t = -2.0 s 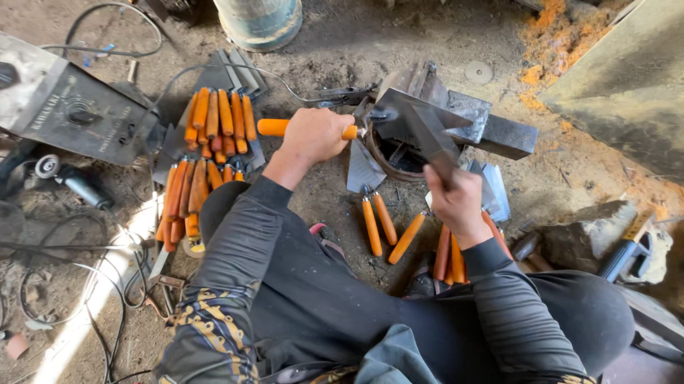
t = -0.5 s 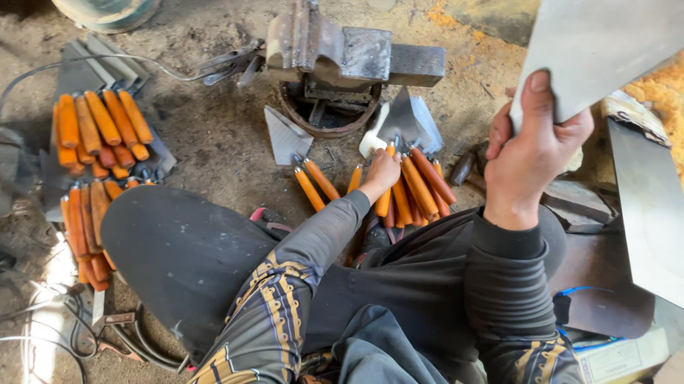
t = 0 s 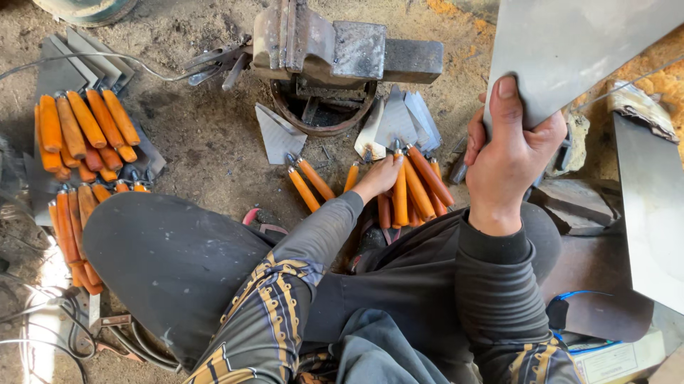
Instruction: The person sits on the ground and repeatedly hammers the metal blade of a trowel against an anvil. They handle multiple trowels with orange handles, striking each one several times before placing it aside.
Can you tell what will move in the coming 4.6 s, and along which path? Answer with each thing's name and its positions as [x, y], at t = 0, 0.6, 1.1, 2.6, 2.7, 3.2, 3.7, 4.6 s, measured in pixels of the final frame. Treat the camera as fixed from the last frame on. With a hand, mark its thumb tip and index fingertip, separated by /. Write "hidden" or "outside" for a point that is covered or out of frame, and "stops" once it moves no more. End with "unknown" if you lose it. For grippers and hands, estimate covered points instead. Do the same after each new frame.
flat steel plate: [566, 48] [553, 63] [534, 63] [488, 49] [485, 47] [366, 59] [292, 94] [295, 85]
orange-handled trowel: [399, 156] [383, 158] [383, 158] [383, 158] [383, 158] [383, 158] hidden hidden
orange-handled trowel: [356, 164] [356, 164] [376, 160] [370, 172] [370, 172] [370, 172] hidden hidden
orange-handled trowel: [292, 170] [292, 170] [292, 170] [280, 164] [272, 158] [267, 100] [272, 96] [268, 95]
left hand: [399, 154]/[392, 163] [360, 171]/[345, 165] [385, 170]/[375, 179] [291, 167]/[282, 166] [288, 170]/[284, 166] [280, 121]/[266, 127] [285, 115]/[274, 122] [282, 116]/[271, 120]
right hand: [511, 79]/[498, 95] [491, 94]/[480, 106] [480, 91]/[468, 106] [438, 81]/[435, 97] [437, 83]/[433, 102] [350, 138]/[350, 151] [315, 141]/[324, 139] [315, 143]/[322, 141]

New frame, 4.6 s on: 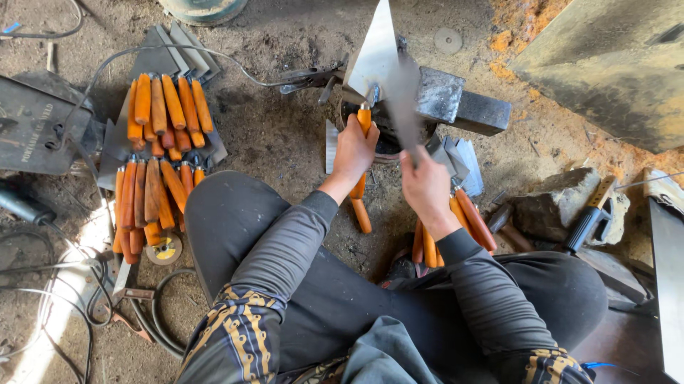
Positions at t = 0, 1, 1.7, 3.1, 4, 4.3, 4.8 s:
flat steel plate: [403, 101] [400, 105] [398, 107] [392, 107] [428, 170] [468, 161] [424, 143]
orange-handled trowel: [366, 107] [360, 112] [358, 110] [355, 109] [330, 149] [332, 152] [352, 156]
left hand: [373, 127]/[361, 129] [371, 126]/[361, 131] [369, 129]/[360, 134] [366, 130]/[358, 133] [303, 146]/[302, 140] [305, 129]/[303, 135] [341, 130]/[333, 134]
right hand: [407, 153]/[410, 154] [402, 151]/[405, 149] [403, 153]/[406, 154] [402, 151]/[406, 157] [422, 204]/[421, 198] [434, 212]/[434, 204] [438, 203]/[441, 201]

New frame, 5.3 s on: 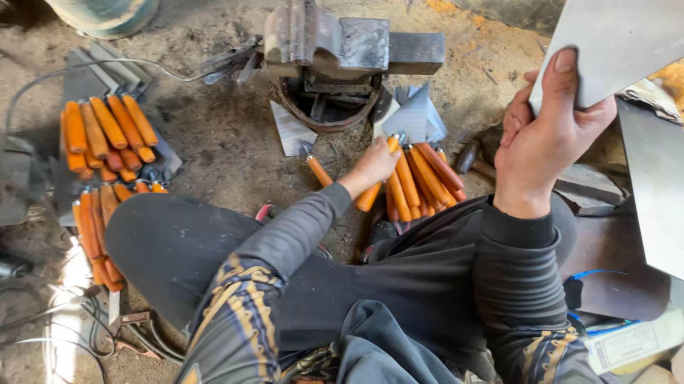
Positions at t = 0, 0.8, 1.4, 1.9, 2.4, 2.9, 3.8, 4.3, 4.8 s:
flat steel plate: [615, 45] [576, 31] [473, 36] [374, 49] [365, 47] [314, 70] [332, 57] [285, 57] [322, 57]
orange-handled trowel: [310, 159] [310, 153] [319, 176] [283, 70] [290, 70] [290, 73] [277, 69] [270, 78] [263, 78]
left hand: [401, 149]/[385, 143] [329, 145]/[312, 151] [334, 177]/[322, 187] [293, 91]/[277, 99] [294, 89]/[281, 95] [292, 88]/[280, 94] [286, 89]/[282, 92] [266, 88]/[267, 98] [254, 92]/[254, 104]
right hand: [569, 56]/[541, 84] [537, 44]/[512, 73] [454, 76]/[446, 98] [357, 120]/[356, 133] [330, 104]/[331, 114] [323, 118]/[334, 126] [317, 111]/[325, 114] [314, 113]/[322, 116] [316, 111]/[318, 111]

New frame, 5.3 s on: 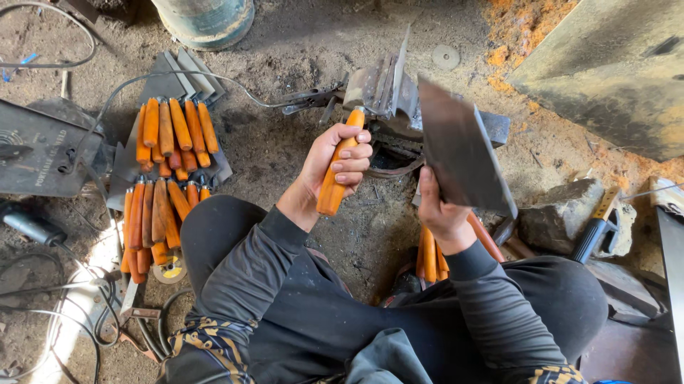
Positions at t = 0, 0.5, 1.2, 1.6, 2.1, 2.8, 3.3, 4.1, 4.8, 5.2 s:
flat steel plate: [462, 147] [511, 122] [461, 114] [458, 124] [450, 120] [388, 173] [375, 171] outside outside [674, 202]
orange-handled trowel: [360, 110] [372, 119] [376, 111] [372, 109] [337, 135] [317, 185] [312, 178] [460, 204] [472, 189] [473, 198]
left hand: [358, 131]/[356, 141] [353, 141]/[352, 157] [388, 146]/[381, 141] [384, 145]/[380, 132] [314, 139]/[304, 127] [298, 167]/[285, 171] [279, 167]/[276, 167] [462, 218]/[446, 213] [488, 200]/[475, 219] [471, 208]/[457, 227]
right hand: [424, 163]/[422, 160] [460, 160]/[456, 154] [431, 164]/[429, 159] [413, 166]/[410, 173] [431, 188]/[426, 181] [396, 241]/[398, 239] [393, 239]/[400, 240] [683, 222]/[668, 222] [683, 209]/[658, 213] outside/[671, 229]

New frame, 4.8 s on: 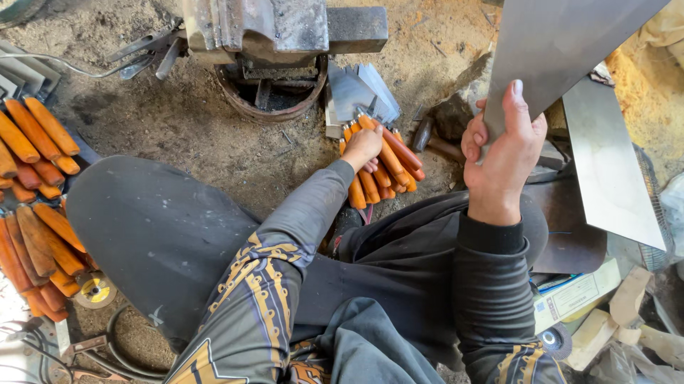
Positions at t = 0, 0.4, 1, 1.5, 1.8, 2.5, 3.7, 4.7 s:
flat steel plate: [556, 53] [536, 73] [483, 256] [606, 276] [630, 270] [606, 249] stops
bunch of orange-handled trowels: [374, 149] [374, 149] [374, 149] [374, 149] [374, 149] [374, 149] [386, 155] [391, 163]
left hand: [381, 126]/[377, 148] [368, 139]/[362, 163] [376, 152]/[373, 168] [392, 149]/[384, 162] [388, 149]/[380, 160] [365, 159]/[360, 164] [362, 153]/[365, 150] [364, 152]/[365, 153]
right hand: [523, 85]/[505, 97] [531, 101]/[521, 109] [476, 277]/[469, 284] [584, 289]/[561, 283] [618, 273]/[595, 278] [449, 165]/[463, 157] [391, 162]/[392, 157] [389, 166]/[412, 155]

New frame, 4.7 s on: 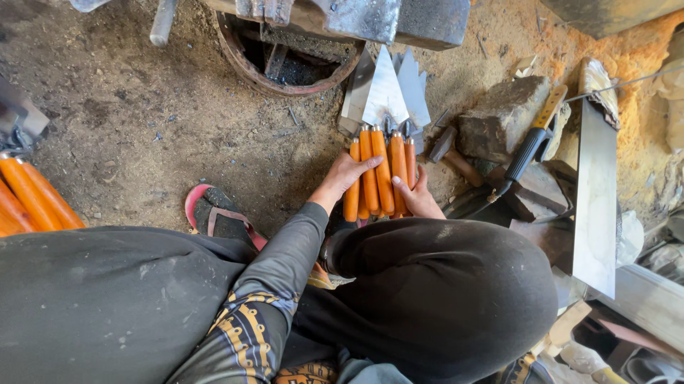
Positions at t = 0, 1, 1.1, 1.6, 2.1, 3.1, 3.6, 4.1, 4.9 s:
bunch of orange-handled trowels: [381, 155] [379, 154] [387, 158] [410, 195] [249, 239] outside outside outside outside
left hand: [380, 159]/[375, 154] [367, 153]/[370, 154] [376, 156]/[381, 155] [370, 189]/[395, 186] [177, 259]/[230, 235] outside outside outside outside
right hand: [398, 179]/[420, 168] [407, 177]/[398, 168] [418, 176]/[408, 163] [445, 176]/[436, 211] [273, 220]/[275, 258] outside [24, 81]/[66, 56] [242, 133]/[254, 86] outside/[425, 16]

